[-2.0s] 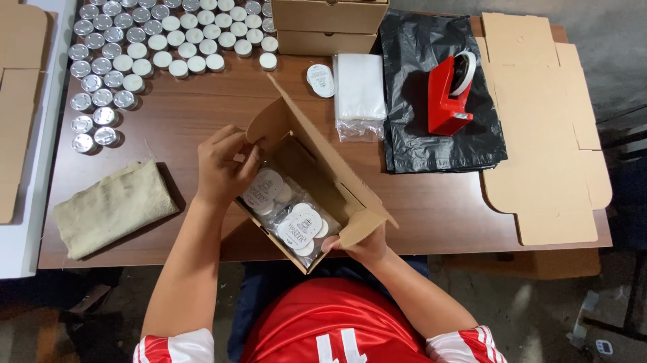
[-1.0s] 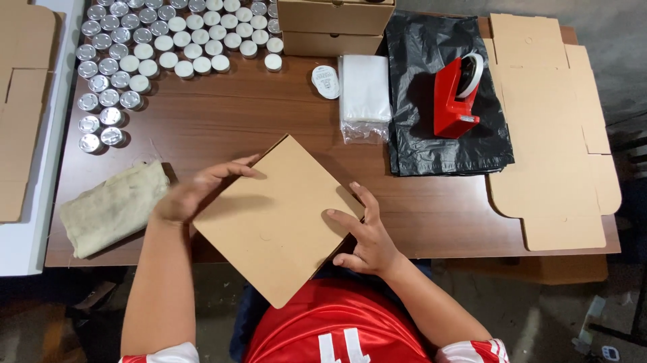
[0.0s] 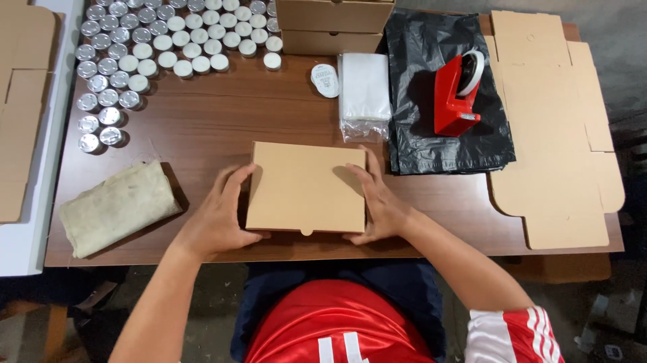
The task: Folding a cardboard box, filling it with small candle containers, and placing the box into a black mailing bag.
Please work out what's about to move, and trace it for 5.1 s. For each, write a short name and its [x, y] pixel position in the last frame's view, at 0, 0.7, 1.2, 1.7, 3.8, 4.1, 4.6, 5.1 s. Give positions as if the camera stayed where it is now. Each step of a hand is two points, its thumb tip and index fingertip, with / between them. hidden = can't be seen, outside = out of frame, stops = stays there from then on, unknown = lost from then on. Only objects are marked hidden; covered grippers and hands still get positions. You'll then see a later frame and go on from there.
brown cardboard box: [306, 189] [291, 158] [298, 173] stops
red tape dispenser: [458, 94] [458, 94] [457, 89] [579, 90] hidden [582, 124] stops
black plastic mailing bag: [446, 94] [446, 94] [446, 94] [446, 94] [508, 155] [415, 120] [204, 168] [220, 173]
left hand: [261, 244]/[252, 168] [257, 210]/[277, 152] [254, 210]/[277, 153] [259, 209]/[280, 155] [379, 184]/[384, 171] [280, 84]/[273, 61] [333, 198]/[281, 157] [258, 189]/[260, 171]
right hand: [346, 241]/[346, 165] [361, 165]/[383, 121] [439, 119]/[490, 97] [552, 117]/[630, 104] outside [561, 158]/[598, 121] [308, 136]/[310, 126] [304, 129]/[308, 115]

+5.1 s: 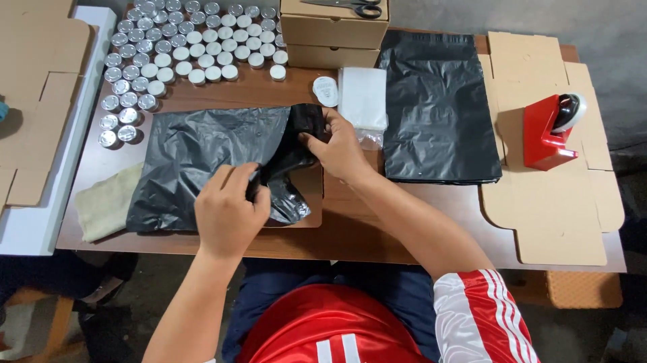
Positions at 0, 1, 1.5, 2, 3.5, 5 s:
brown cardboard box: [303, 197] [274, 167] [314, 188] [348, 204] [363, 203] [313, 198]
black plastic mailing bag: [222, 169] [199, 143] [123, 119] [198, 195] [192, 171] [190, 184]
left hand: [254, 184]/[257, 166] [125, 152]/[116, 130] [67, 184]/[78, 160] [255, 233]/[254, 231] [227, 223]/[232, 219] [252, 204]/[249, 221]
right hand: [301, 132]/[306, 119] [311, 209]/[299, 146] [354, 235]/[352, 173] [380, 261]/[391, 196] [389, 258]/[372, 185] [342, 255]/[327, 186]

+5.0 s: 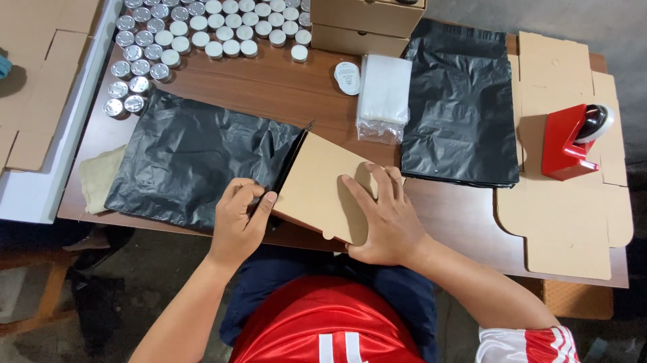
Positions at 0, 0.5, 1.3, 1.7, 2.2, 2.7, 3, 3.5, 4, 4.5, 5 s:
brown cardboard box: [334, 190] [341, 204] [336, 226] [331, 230] [328, 230] [338, 238] [337, 240] [323, 255] [319, 263] stops
black plastic mailing bag: [202, 163] [209, 166] [227, 130] [227, 131] [245, 131] [272, 148] [270, 146] [288, 154] [295, 161] [294, 159] [288, 159]
left hand: [268, 191]/[262, 207] [307, 201]/[303, 200] [298, 203]/[297, 206] [291, 204]/[289, 207] [261, 212]/[266, 210] [263, 238]/[271, 236] [272, 232]/[268, 234] [264, 236]/[262, 241] [259, 239]/[265, 242] stops
right hand: [353, 249]/[344, 178] [359, 255]/[341, 189] [333, 259]/[348, 200] [342, 166]/[335, 139] [345, 170]/[339, 163] [364, 184]/[360, 181] [362, 185]/[359, 182] [365, 199]/[366, 201] [368, 207]/[373, 206] [364, 211]/[363, 186] [370, 189]/[367, 187]

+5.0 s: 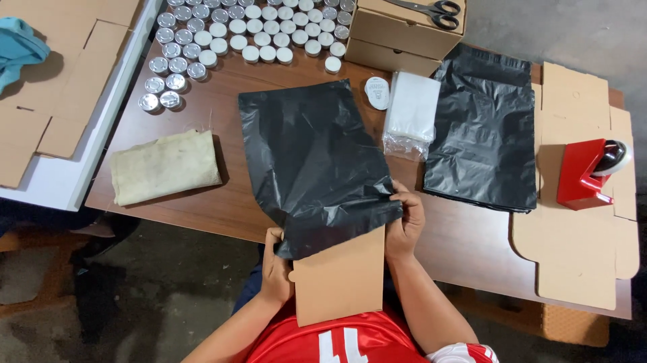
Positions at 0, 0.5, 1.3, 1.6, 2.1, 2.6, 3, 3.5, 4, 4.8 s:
brown cardboard box: [339, 270] [335, 265] [334, 260] [334, 264] [333, 264] [332, 274] [336, 274] [335, 278] stops
black plastic mailing bag: [318, 166] [326, 160] [324, 154] [332, 157] [323, 153] [321, 171] [322, 168] [329, 176] [328, 182] [318, 178]
left hand: [284, 243]/[286, 248] [283, 240]/[271, 212] [306, 256]/[287, 218] [306, 255]/[288, 221] [304, 257]/[290, 232] [298, 259]/[288, 238] [299, 256]/[283, 222] [269, 230]/[279, 206] [308, 250]/[300, 209] [302, 258]/[294, 217]
right hand: [395, 202]/[393, 200] [393, 206]/[400, 200] [385, 209]/[385, 209] [387, 219]/[390, 218] [386, 221]/[398, 200] [385, 236]/[379, 231] [386, 223]/[381, 219] [404, 216]/[397, 193] [382, 212]/[377, 198] [384, 198]/[380, 201]

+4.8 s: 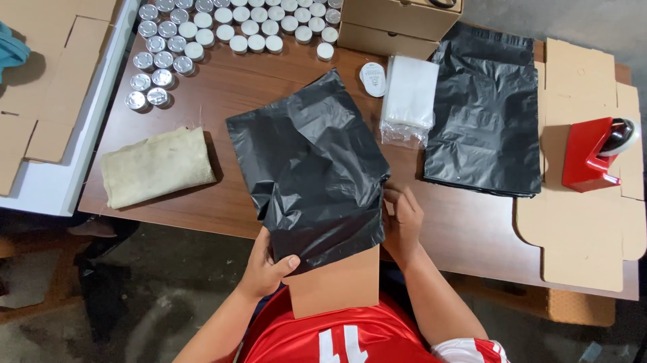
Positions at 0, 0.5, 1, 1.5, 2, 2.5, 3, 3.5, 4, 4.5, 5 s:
black plastic mailing bag: [313, 173] [323, 168] [315, 175] [324, 178] [326, 173] [320, 202] [316, 186] [320, 179] [317, 167] stops
left hand: [301, 256]/[291, 214] [313, 256]/[294, 201] [306, 260]/[296, 217] [300, 255]/[281, 206] [289, 266]/[286, 224] [276, 294]/[277, 291] [293, 271]/[282, 250] [281, 257]/[283, 266] [284, 244]/[289, 263] [299, 253]/[301, 261] [345, 249]/[340, 259]
right hand: [382, 191]/[378, 195] [386, 198]/[386, 207] [382, 223]/[388, 206] [384, 260]/[379, 254] [384, 254]/[382, 256] [381, 294]/[381, 291] [367, 262]/[380, 265] [381, 252]/[378, 252] [366, 232]/[368, 224] [360, 257]/[377, 271] [346, 252]/[353, 265]

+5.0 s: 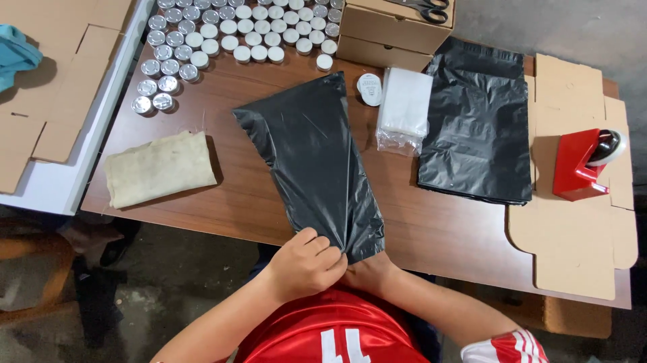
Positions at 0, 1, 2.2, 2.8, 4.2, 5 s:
black plastic mailing bag: [315, 166] [318, 178] [312, 171] [310, 161] [326, 157] [320, 145]
left hand: [340, 251]/[335, 260] [288, 268]/[293, 271] [290, 250]/[272, 222] [287, 220]/[269, 208] [279, 206]/[240, 153] [273, 194]/[252, 167]
right hand: [342, 256]/[348, 269] [417, 221]/[413, 225] [378, 211]/[383, 194] [363, 208]/[372, 174] [371, 144]/[390, 108] [373, 137]/[378, 106]

